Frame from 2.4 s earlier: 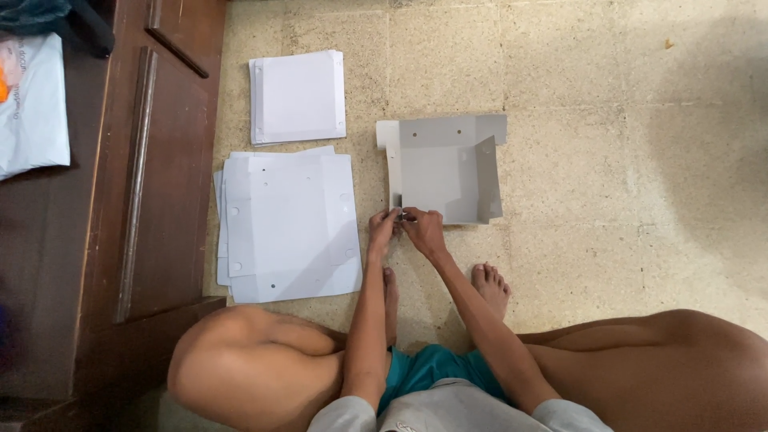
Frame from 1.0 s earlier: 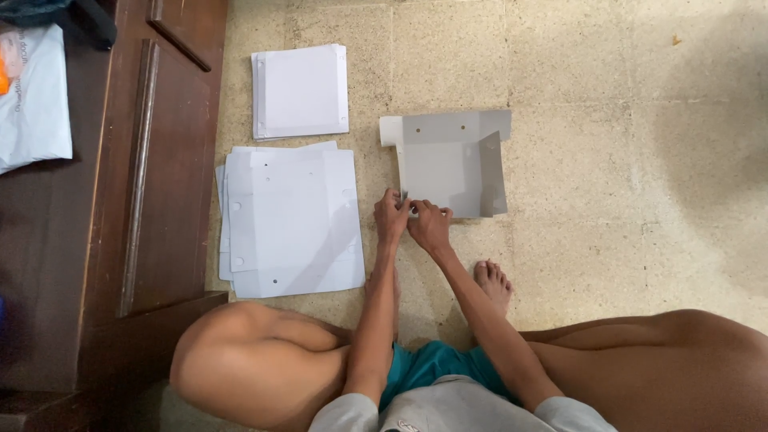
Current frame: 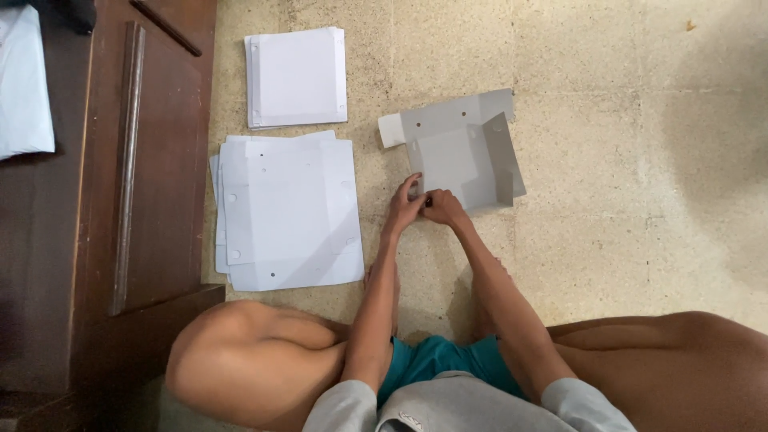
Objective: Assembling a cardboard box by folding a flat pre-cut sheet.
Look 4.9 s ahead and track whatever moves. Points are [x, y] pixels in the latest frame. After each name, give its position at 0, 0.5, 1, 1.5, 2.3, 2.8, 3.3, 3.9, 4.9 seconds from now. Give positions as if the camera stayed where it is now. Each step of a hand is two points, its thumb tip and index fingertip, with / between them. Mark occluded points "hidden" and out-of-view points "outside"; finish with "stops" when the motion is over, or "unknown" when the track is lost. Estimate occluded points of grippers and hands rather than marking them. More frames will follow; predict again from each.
left hand: [424, 194]/[420, 172] [426, 187]/[415, 167] [430, 187]/[419, 159] [432, 179]/[415, 164] [432, 192]/[419, 176] [430, 184]/[416, 164] [427, 184]/[414, 171] [475, 277]/[668, 257] [377, 185]/[329, 164]
right hand: [424, 210]/[426, 206] [433, 193]/[422, 181] [421, 189]/[420, 161] [420, 181]/[421, 150] [425, 178]/[423, 150] [422, 185]/[419, 170] [420, 188]/[418, 173] [423, 192]/[417, 181] [521, 178]/[538, 171]

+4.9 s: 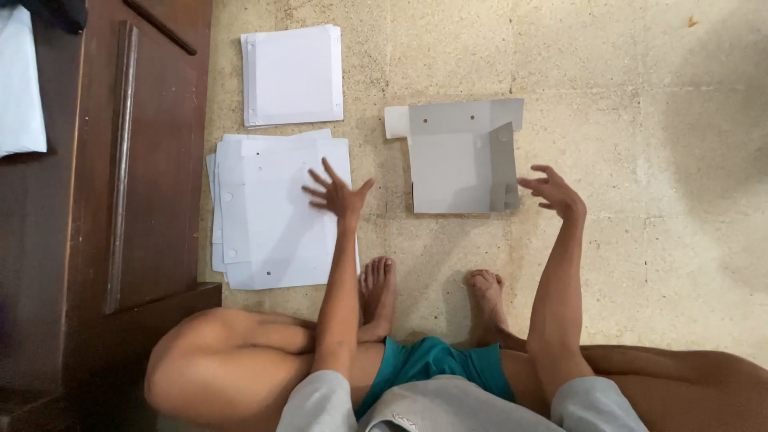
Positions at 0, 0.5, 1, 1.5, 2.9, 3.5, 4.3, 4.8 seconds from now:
grey cardboard box: [456, 163] [456, 160] [446, 152] [432, 152] [427, 163] stops
large flat white pre-cut sheet: [286, 211] [276, 202] stops
left hand: [373, 181]/[325, 159] [345, 201]/[312, 180] [463, 182]/[462, 162] [472, 193]/[466, 188] stops
right hand: [518, 176]/[536, 168] [504, 190]/[509, 188] [486, 189]/[493, 183] [471, 190]/[476, 184] [470, 201]/[472, 191] [466, 201]/[468, 188] stops

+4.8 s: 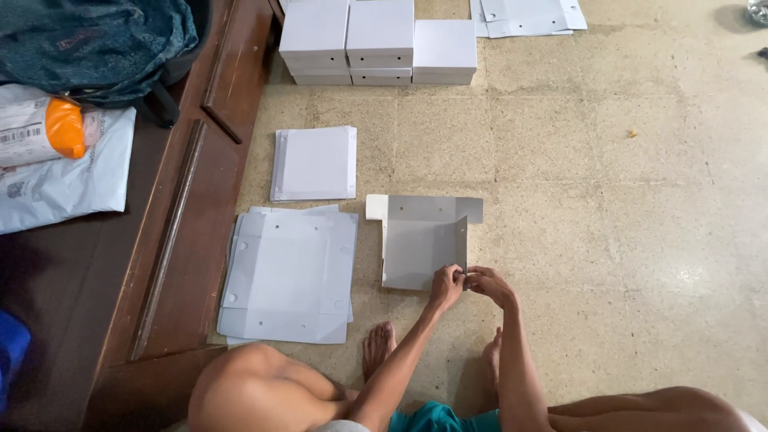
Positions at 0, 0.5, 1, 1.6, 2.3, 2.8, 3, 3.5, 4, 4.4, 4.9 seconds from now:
grey cardboard box: [422, 245] [421, 247] [421, 245] [423, 249] [442, 243] [444, 232] [439, 227] stops
left hand: [462, 275]/[461, 273] [460, 281]/[460, 277] [464, 280]/[459, 275] [407, 262]/[382, 251] [444, 259]/[430, 230] [434, 261]/[441, 265] [398, 239]/[401, 227] [397, 260]/[384, 259] [404, 261]/[399, 255] [426, 276]/[404, 260] [430, 284]/[418, 269]
right hand: [464, 279]/[461, 270] [463, 274]/[461, 266] [457, 270]/[458, 263] [445, 267]/[458, 254] [458, 282]/[459, 296] [497, 261]/[504, 264] [495, 260]/[504, 262] [487, 260]/[491, 251] [471, 266]/[478, 257] [471, 284]/[476, 263] [460, 290]/[466, 263]

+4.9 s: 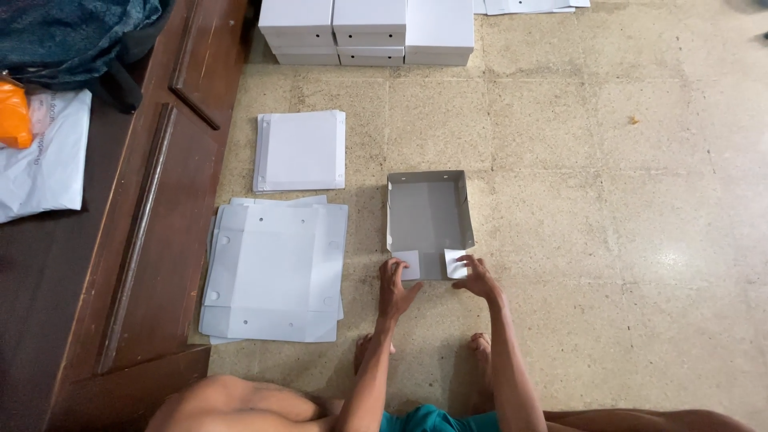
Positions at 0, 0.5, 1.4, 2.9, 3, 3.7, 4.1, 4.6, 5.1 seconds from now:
grey cardboard box: [428, 222] [429, 221] [430, 233] [429, 247] stops
left hand: [422, 284]/[409, 268] [410, 281]/[410, 268] [395, 252]/[388, 259] [407, 263]/[389, 254] [402, 263]/[389, 254] [395, 271]/[391, 262] [395, 270]/[392, 267] [395, 267]/[391, 265] [396, 267]/[390, 247]
right hand: [451, 288]/[458, 260] [454, 280]/[460, 259] [458, 260]/[468, 263] [466, 265]/[466, 255] stops

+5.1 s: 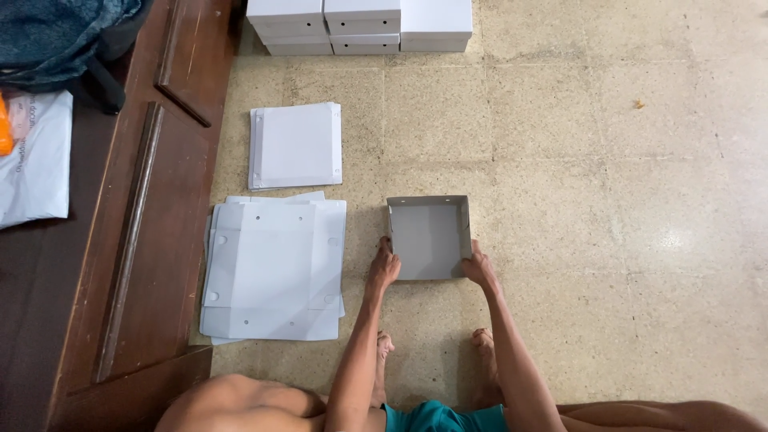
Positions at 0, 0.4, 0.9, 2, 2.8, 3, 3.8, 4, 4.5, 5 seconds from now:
grey cardboard box: [428, 239] [428, 240] [427, 237] [434, 229] [433, 228] stops
right hand: [463, 260]/[464, 244] [464, 260]/[464, 245] [453, 248]/[480, 232] [392, 267]/[397, 257] [394, 266]/[398, 260] [396, 267]/[399, 260] [397, 269]/[398, 262] [398, 268]/[399, 262] [400, 267]/[397, 262] [400, 267]/[396, 254]

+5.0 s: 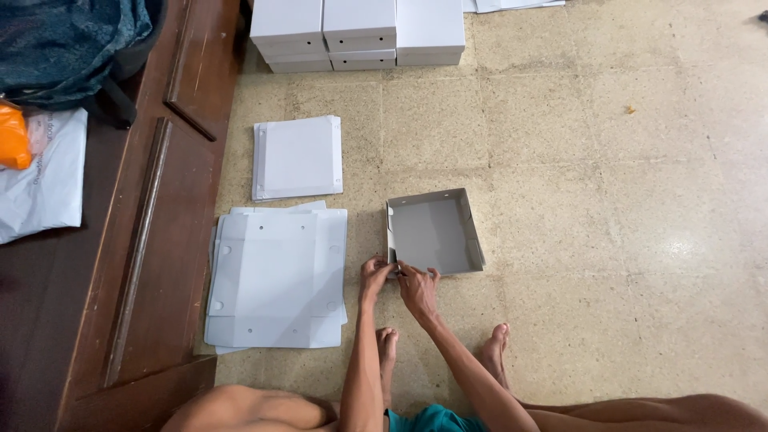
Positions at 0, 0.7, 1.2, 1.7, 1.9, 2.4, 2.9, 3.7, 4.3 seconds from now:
left hand: [398, 263]/[393, 262] [396, 264]/[394, 261] [396, 264]/[393, 259] [401, 262]/[393, 258] [400, 261]/[392, 258] [400, 258]/[393, 258] [393, 260]/[392, 261] [401, 252]/[392, 236] [458, 278]/[451, 262]
right hand: [402, 277]/[398, 264] [402, 276]/[398, 263] [401, 276]/[397, 264] [400, 273]/[397, 263] [400, 275]/[397, 265] [397, 276]/[397, 264] [398, 275]/[398, 265] [454, 242]/[455, 233] [464, 259]/[465, 256]

